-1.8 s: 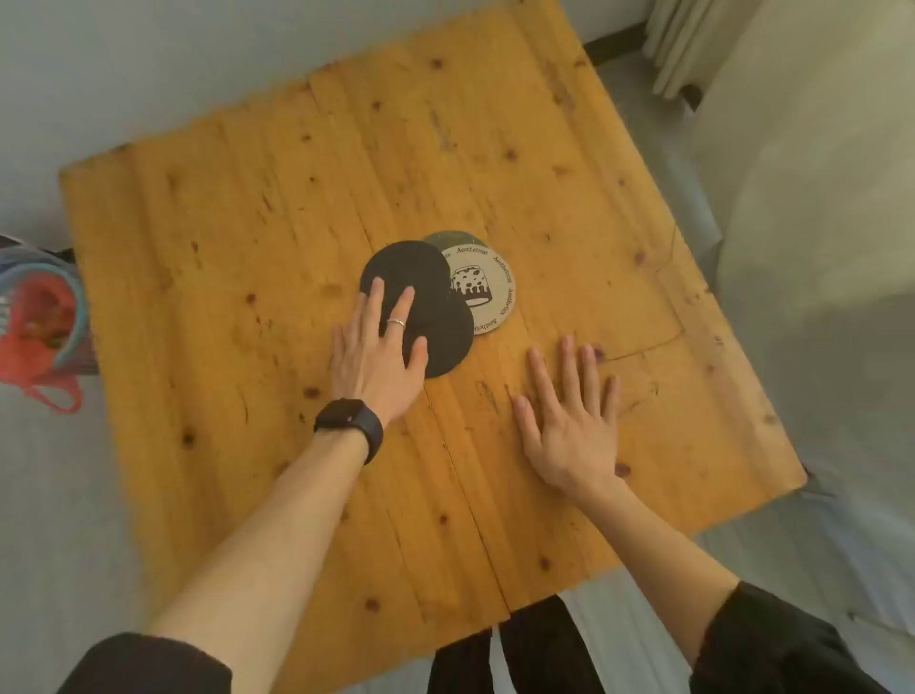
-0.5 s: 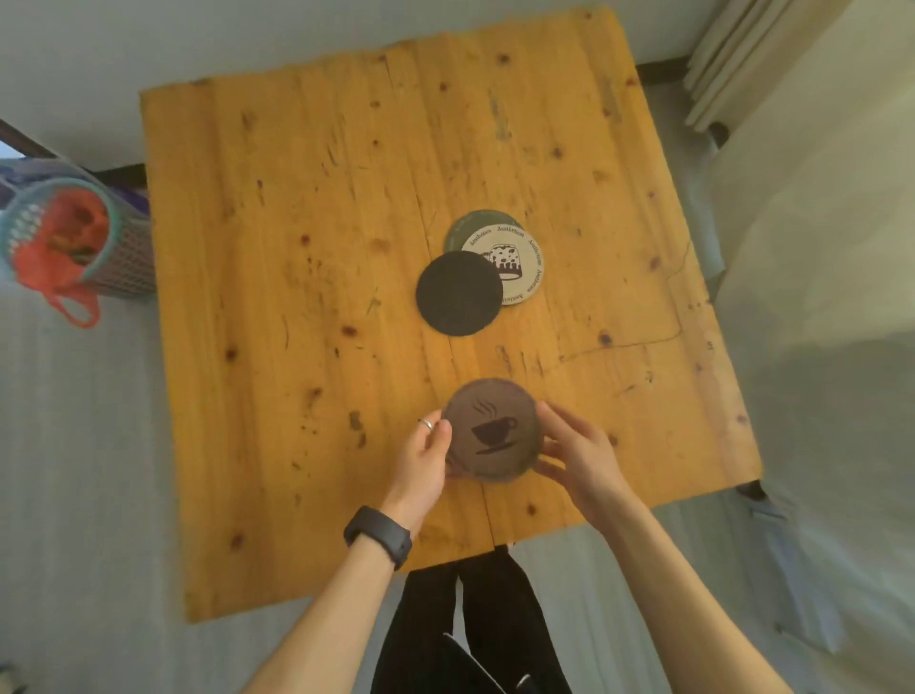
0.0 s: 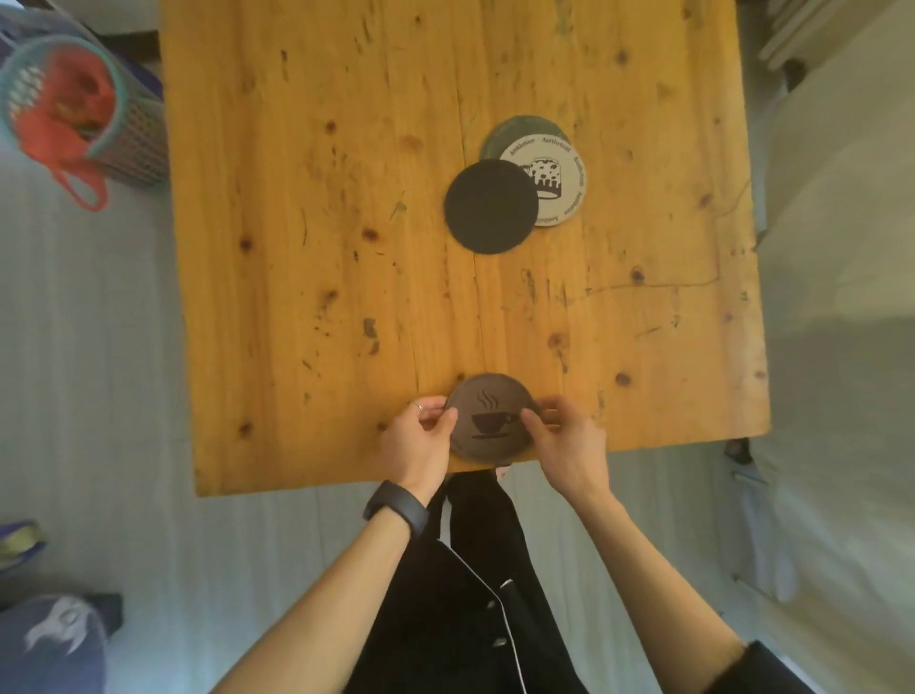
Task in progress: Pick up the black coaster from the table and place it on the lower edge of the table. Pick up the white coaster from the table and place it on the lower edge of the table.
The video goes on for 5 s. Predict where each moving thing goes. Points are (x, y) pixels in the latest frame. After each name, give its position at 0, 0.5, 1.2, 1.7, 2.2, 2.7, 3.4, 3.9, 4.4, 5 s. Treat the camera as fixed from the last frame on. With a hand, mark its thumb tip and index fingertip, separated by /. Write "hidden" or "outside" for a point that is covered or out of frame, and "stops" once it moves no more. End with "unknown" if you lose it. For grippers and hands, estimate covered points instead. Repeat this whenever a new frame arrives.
white teapot coaster with black back: (490, 206) (490, 206) (490, 206) (490, 206) (492, 204) (565, 231) (782, 526) outside outside (845, 187)
left hand: (454, 406)/(447, 401) (451, 394)/(443, 389) (455, 399)/(449, 383) (478, 319)/(472, 295) (495, 252)/(477, 214) (533, 210)/(536, 180) (741, 499)/(725, 444) outside outside (817, 217)/(772, 233)
right hand: (525, 408)/(531, 406) (524, 395)/(528, 396) (525, 401)/(534, 393) (542, 334)/(552, 313) (538, 306)/(566, 265) (608, 272)/(590, 284) (820, 571)/(838, 550) outside outside (883, 133)/(891, 127)

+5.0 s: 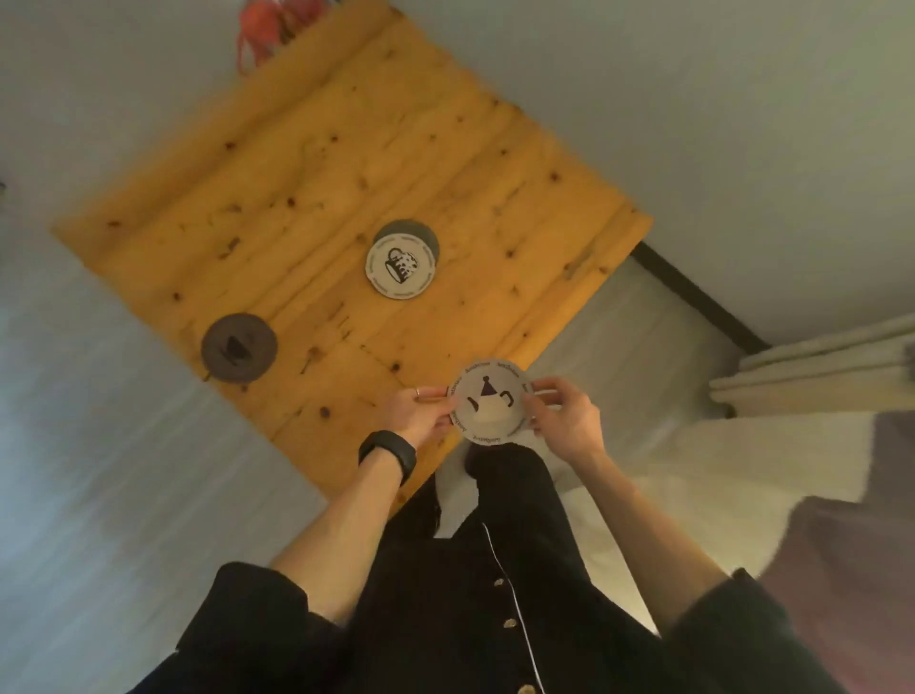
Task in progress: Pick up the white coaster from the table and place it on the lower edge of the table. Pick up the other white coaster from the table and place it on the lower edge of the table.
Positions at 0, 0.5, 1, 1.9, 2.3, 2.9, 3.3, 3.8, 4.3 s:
white teapot coaster with black back: (490, 402) (522, 320) (502, 329) (497, 334) stops
white coaster with spotted mug: (400, 266) (400, 266) (400, 266) (400, 266) (400, 266) (400, 266) (400, 266) (428, 259) (578, 285)
left hand: (458, 400)/(447, 395) (498, 329)/(488, 325) (477, 343)/(466, 351) (474, 351)/(467, 355) (477, 353)/(467, 353) (426, 298)/(397, 306) (404, 283)/(372, 298) (421, 285)/(413, 286) (576, 312)/(560, 315)
right hand: (525, 389)/(528, 388) (541, 303)/(548, 302) (518, 308)/(521, 308) (514, 311)/(520, 310) (515, 313)/(520, 309) (497, 276)/(482, 249) (496, 277)/(485, 244) (499, 282)/(481, 249) (598, 271)/(588, 288)

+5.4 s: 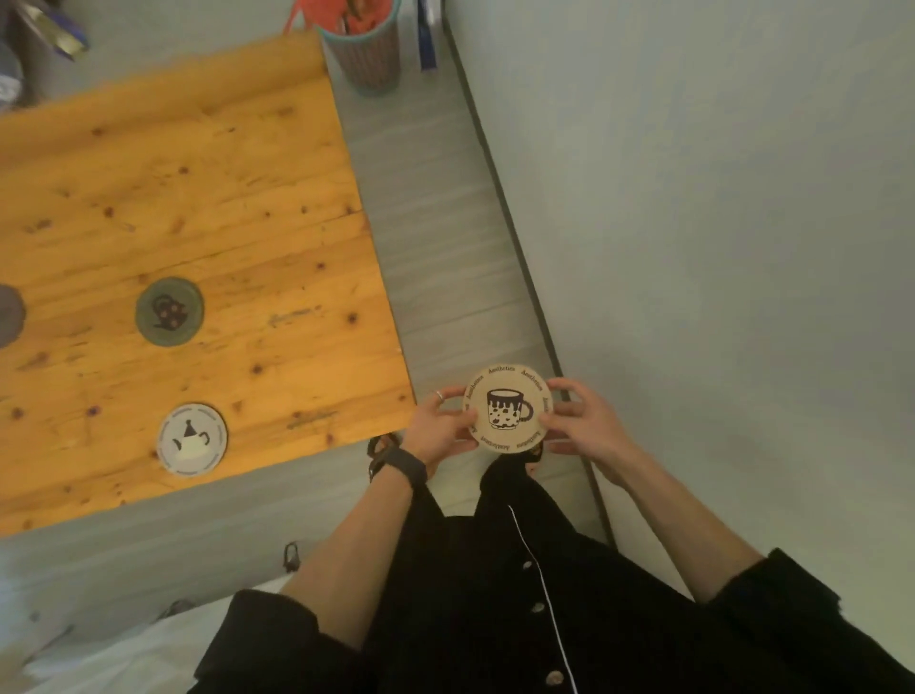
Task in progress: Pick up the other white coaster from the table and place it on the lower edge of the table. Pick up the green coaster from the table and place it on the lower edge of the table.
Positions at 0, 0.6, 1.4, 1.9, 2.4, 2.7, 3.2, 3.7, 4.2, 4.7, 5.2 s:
white coaster with spotted mug: (508, 408) (435, 288) (312, 205) (320, 217) stops
green teapot coaster: (170, 312) (170, 312) (170, 312) (170, 312) (170, 312) (170, 312) (170, 312) (170, 312) (164, 305) (172, 299) (214, 235)
left hand: (478, 417)/(468, 395) (414, 310)/(404, 305) (305, 227)/(309, 240) (312, 240)/(317, 247) (310, 243)/(316, 249) (312, 244)/(317, 251) (312, 245)/(319, 254) (311, 242)/(316, 246) (178, 297)/(182, 344) (175, 323)/(165, 334) (229, 249)/(222, 261)
right hand: (536, 419)/(539, 384) (462, 277)/(452, 257) (303, 181)/(298, 185) (312, 194)/(310, 194) (309, 196)/(308, 192) (309, 194)/(309, 190) (306, 195)/(306, 190) (311, 193)/(311, 192) (233, 236)/(194, 227) (232, 236)/(198, 226) (181, 180)/(222, 197)

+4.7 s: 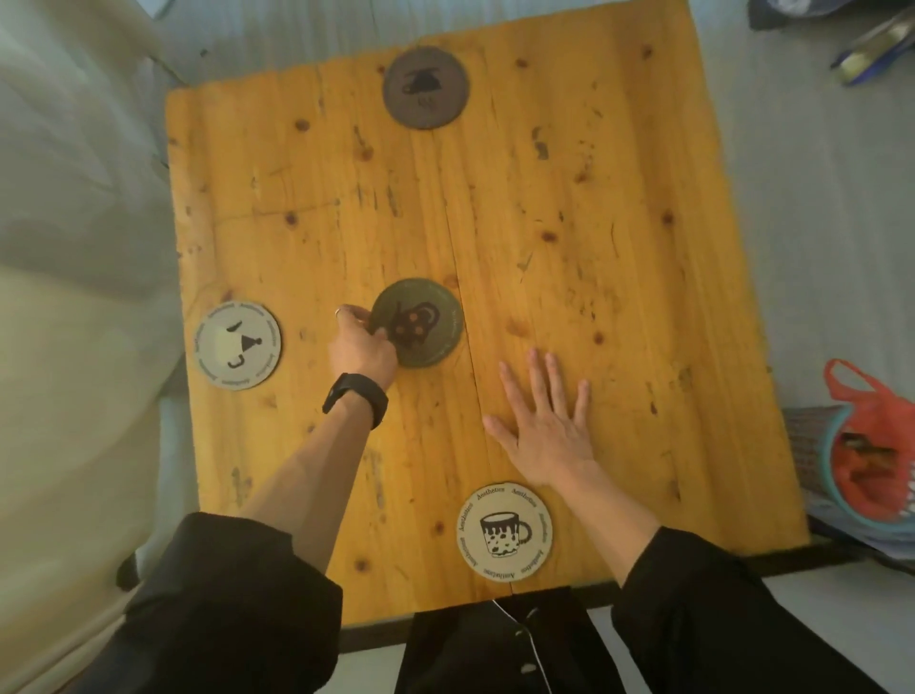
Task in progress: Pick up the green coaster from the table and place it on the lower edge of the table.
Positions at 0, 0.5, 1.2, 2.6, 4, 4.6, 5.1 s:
green teapot coaster: (416, 322) (470, 432) (667, 557) outside (690, 248) stops
left hand: (381, 330)/(367, 318) (447, 450)/(428, 441) (612, 543)/(602, 516) (858, 340)/(843, 350) (690, 291)/(686, 298) stops
right hand: (489, 413)/(512, 360) (544, 408)/(543, 409) (698, 572)/(702, 553) outside (677, 213)/(666, 213) stops

